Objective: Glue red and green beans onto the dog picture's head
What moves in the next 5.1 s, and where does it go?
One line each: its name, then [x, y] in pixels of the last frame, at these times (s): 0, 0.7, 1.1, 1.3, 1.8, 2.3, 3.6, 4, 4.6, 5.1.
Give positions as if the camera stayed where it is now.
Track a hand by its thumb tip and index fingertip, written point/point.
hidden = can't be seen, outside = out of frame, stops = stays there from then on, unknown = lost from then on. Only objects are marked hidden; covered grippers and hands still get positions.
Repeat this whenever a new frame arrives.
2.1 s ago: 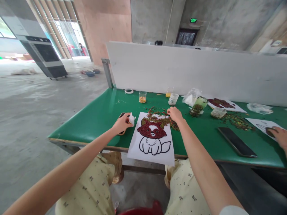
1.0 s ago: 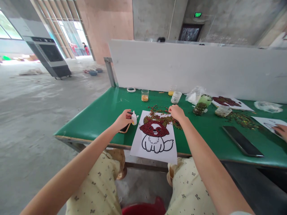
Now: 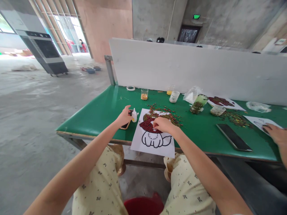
small white glue bottle with yellow label: [134, 116] [134, 116] [134, 116] [134, 116] [134, 116] [134, 116] [134, 116] [135, 115] [154, 111] [163, 115]
left hand: [132, 118]/[131, 107] [132, 119]/[131, 107] [132, 120]/[131, 107] [132, 121]/[131, 107] [132, 121]/[131, 108] [132, 121]/[131, 108] [132, 122]/[132, 109] [137, 120]/[134, 119] [154, 107]/[155, 113] [160, 122]/[164, 116]
right hand: [155, 128]/[154, 129] [155, 130]/[154, 130] [156, 129]/[155, 129] [156, 128]/[155, 129] [156, 129]/[155, 130] [157, 128]/[157, 130] [158, 129]/[156, 130] [163, 120]/[162, 121] [153, 118]/[151, 107] [160, 118]/[162, 115]

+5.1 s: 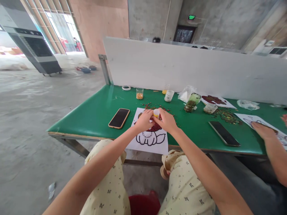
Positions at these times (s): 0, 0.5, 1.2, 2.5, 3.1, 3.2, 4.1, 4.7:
small white glue bottle with yellow label: [156, 113] [150, 117] [139, 105] [133, 109] stops
left hand: [154, 120]/[157, 115] [143, 116]/[149, 113] [141, 110]/[143, 106] [132, 114]/[136, 116] [126, 114]/[130, 114] [125, 114]/[129, 114] [127, 118]/[131, 118] [129, 120]/[132, 119]
right hand: [154, 117]/[156, 114] [147, 119]/[149, 113] [143, 116]/[143, 112] [165, 111]/[161, 109] [165, 110]/[162, 110] [164, 109]/[162, 110] [150, 124]/[151, 125] [152, 127]/[150, 129]

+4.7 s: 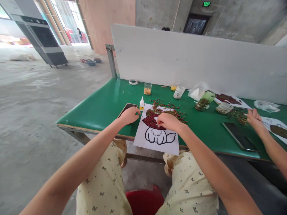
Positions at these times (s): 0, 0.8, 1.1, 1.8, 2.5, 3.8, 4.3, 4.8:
left hand: [137, 115]/[140, 115] [138, 115]/[140, 115] [138, 115]/[140, 115] [138, 116]/[140, 115] [139, 116]/[140, 115] [139, 116]/[140, 116] [143, 114]/[147, 116] [147, 118]/[150, 120]
right hand: [161, 125]/[159, 126] [162, 125]/[161, 127] [161, 124]/[161, 127] [160, 123]/[160, 125] [160, 124]/[160, 126] [173, 110]/[170, 112] [165, 106]/[163, 104] [158, 107]/[157, 108]

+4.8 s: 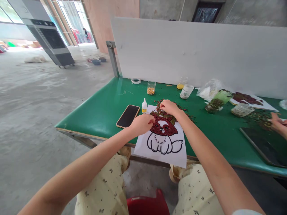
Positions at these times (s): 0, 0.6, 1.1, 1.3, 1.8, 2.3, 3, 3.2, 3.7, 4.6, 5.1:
left hand: [149, 123]/[154, 124] [147, 120]/[151, 121] [145, 119]/[150, 119] [148, 118]/[151, 118] [152, 119]/[155, 120] [152, 119]/[156, 120] [152, 119]/[156, 120] [152, 119]/[156, 120] [152, 119]/[155, 119] [148, 117]/[152, 118] [148, 117]/[151, 118]
right hand: [162, 108]/[161, 110] [162, 108]/[161, 109] [163, 113]/[162, 115] [163, 125]/[162, 126] [165, 129]/[164, 130] [165, 130]/[164, 131] [165, 130]/[164, 132] [165, 130]/[164, 132] [168, 125]/[166, 127] [199, 116]/[194, 112] [183, 107]/[183, 108]

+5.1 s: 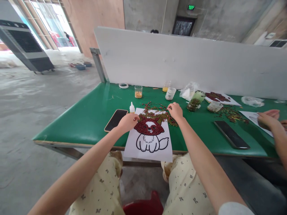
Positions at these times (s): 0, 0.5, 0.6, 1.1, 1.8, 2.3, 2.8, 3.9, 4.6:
left hand: [135, 120]/[139, 121] [135, 120]/[139, 121] [135, 120]/[139, 121] [135, 121]/[139, 122] [134, 121]/[138, 122] [134, 121]/[137, 122] [141, 125]/[144, 123] [135, 122]/[134, 124] unknown
right hand: [168, 108]/[168, 109] [166, 109]/[165, 110] [166, 109]/[165, 110] [165, 109]/[165, 110] [150, 126]/[150, 128] [153, 130]/[151, 132] [149, 125]/[147, 126] [153, 129]/[154, 131] [153, 130]/[154, 132]

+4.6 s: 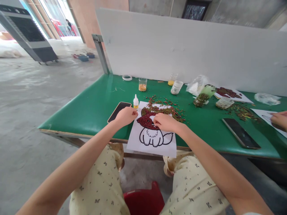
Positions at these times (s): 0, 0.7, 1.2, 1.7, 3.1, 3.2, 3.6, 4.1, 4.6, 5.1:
right hand: [156, 124]/[157, 126] [155, 124]/[155, 126] [156, 121]/[157, 125] [156, 123]/[157, 126] [176, 105]/[176, 107] [177, 105]/[176, 107] [170, 104]/[170, 105] [156, 111]/[151, 116] [159, 110]/[161, 118] [160, 110]/[162, 117]

